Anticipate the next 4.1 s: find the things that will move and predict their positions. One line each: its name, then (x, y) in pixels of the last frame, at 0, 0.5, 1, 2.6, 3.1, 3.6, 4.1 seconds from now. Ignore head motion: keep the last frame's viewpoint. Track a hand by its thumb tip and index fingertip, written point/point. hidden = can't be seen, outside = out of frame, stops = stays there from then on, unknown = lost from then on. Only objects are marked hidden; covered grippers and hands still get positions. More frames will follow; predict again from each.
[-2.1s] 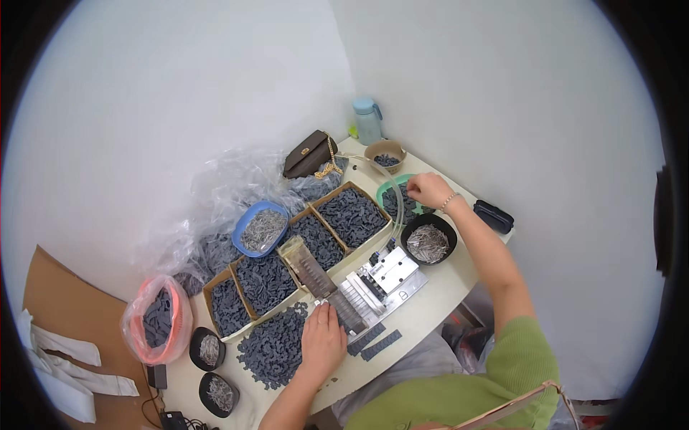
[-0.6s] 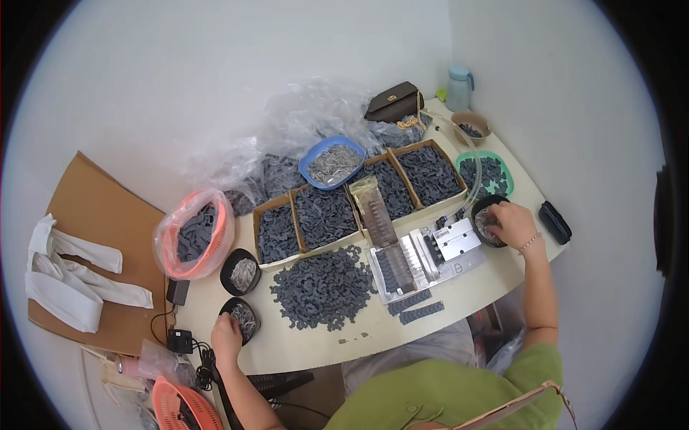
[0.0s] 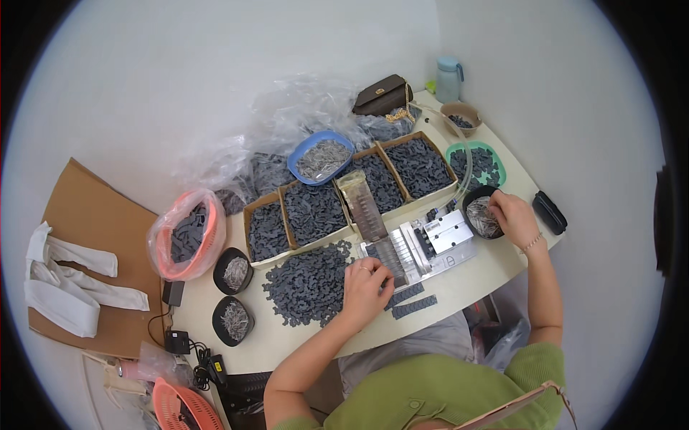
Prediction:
left hand: (389, 282)/(388, 279) (397, 299)/(397, 278) (391, 308)/(389, 277) (263, 260)/(262, 261) (383, 274)/(383, 270) (393, 292)/(388, 267) (392, 292)/(376, 260)
right hand: (494, 211)/(495, 208) (407, 274)/(400, 269) (414, 281)/(399, 274) (331, 168)/(336, 165) (368, 211)/(372, 207) (386, 256)/(385, 250) (402, 260)/(394, 246)

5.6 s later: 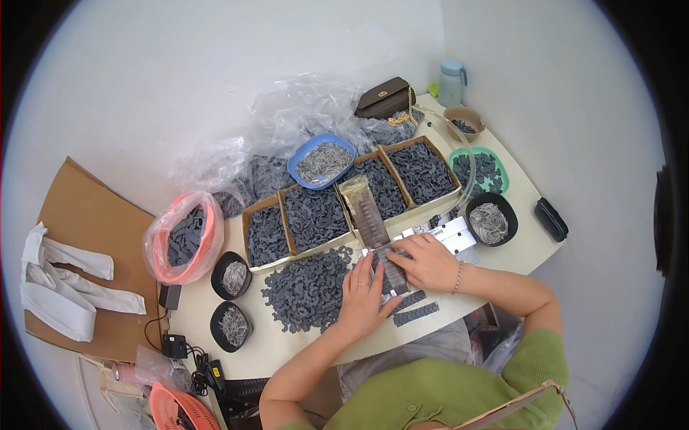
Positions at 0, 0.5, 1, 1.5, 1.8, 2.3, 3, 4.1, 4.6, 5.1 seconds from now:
hinged brown metal jig lid: (364, 212) (364, 212) (365, 215) (387, 268) (387, 268) (387, 268) (385, 252) (366, 212) stops
gray link watch band strip: (382, 273) hidden hidden hidden hidden hidden (382, 278) (383, 270) (287, 219) hidden
left hand: (398, 301)/(382, 265) (402, 310)/(390, 276) (393, 296)/(377, 266) (347, 289)/(337, 269) (344, 291)/(341, 276) (348, 301)/(345, 285) (375, 303)/(376, 289) (395, 297)/(394, 282) (271, 231)/(273, 220) (272, 238)/(274, 231)
right hand: (409, 273)/(392, 256) (397, 262)/(394, 257) (347, 162)/(348, 154) (400, 289)/(391, 284) (406, 314)/(398, 307) (406, 316)/(396, 306) (398, 255)/(391, 245) (422, 172)/(417, 166) (424, 223)/(417, 212) (404, 250)/(399, 245)

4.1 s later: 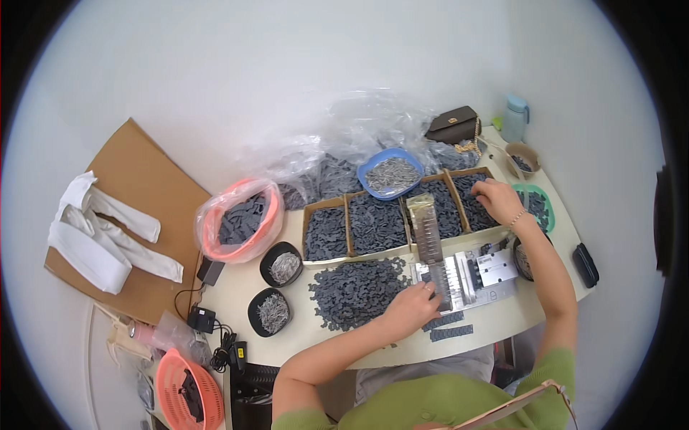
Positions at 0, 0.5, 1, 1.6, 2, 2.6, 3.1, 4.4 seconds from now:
gray link watch band strip: (430, 286) (352, 220) hidden hidden hidden hidden hidden hidden
left hand: (434, 313)/(437, 299) (334, 229)/(337, 220) (328, 237)/(332, 231) (423, 310)/(425, 304) (394, 258)/(394, 252) (391, 230)/(394, 227) (423, 317)/(433, 299) (419, 301)/(428, 289)
right hand: (479, 200)/(476, 194) (477, 248)/(472, 236) (454, 269)/(451, 264) (442, 291)/(440, 286) (441, 318)/(437, 310) (448, 225)/(444, 223) (442, 260)/(439, 253) (433, 282)/(432, 276)

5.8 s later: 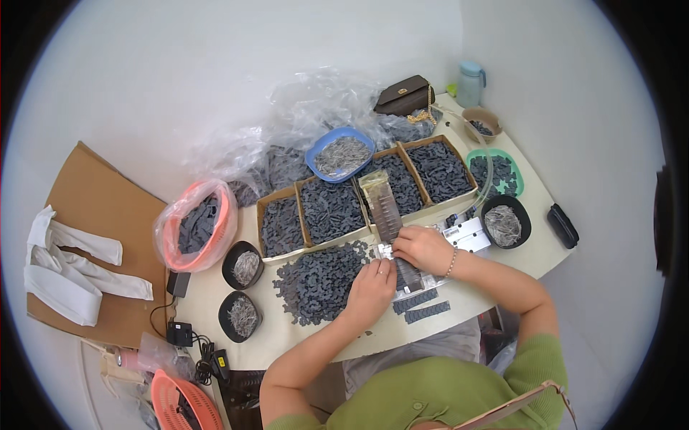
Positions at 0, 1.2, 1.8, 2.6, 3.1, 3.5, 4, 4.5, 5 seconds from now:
left hand: (387, 281)/(392, 264) (384, 256)/(380, 251) (353, 283)/(359, 266) (237, 312)/(235, 309) (259, 306)/(258, 298) (405, 287)/(410, 278) (390, 298)/(405, 282) (281, 270)/(279, 258) (252, 269)/(251, 267)
right hand: (400, 257)/(397, 250) (497, 183)/(498, 176) (398, 252)/(398, 249) (401, 260)/(393, 248) (494, 221)/(494, 213) (506, 225)/(506, 221) (431, 267)/(431, 262) (424, 289)/(413, 276) (399, 225)/(397, 213)

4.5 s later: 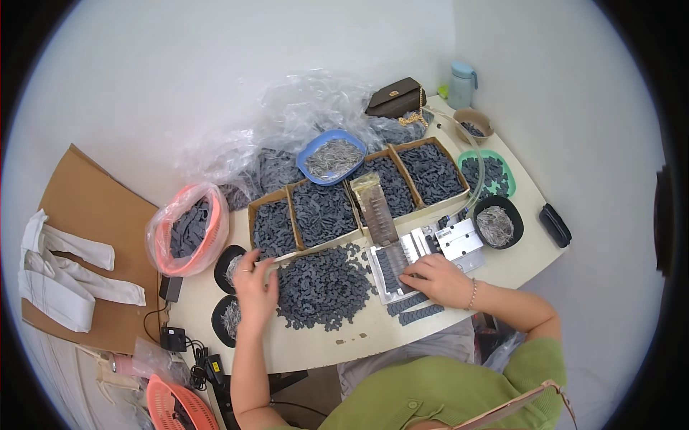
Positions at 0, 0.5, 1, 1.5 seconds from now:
left hand: (273, 274)/(271, 261) (244, 273)/(243, 271) (237, 279)/(237, 276) (239, 279)/(236, 277)
right hand: (417, 290)/(406, 277) (391, 227)/(389, 215) (347, 170)/(349, 162) (350, 162)/(348, 162)

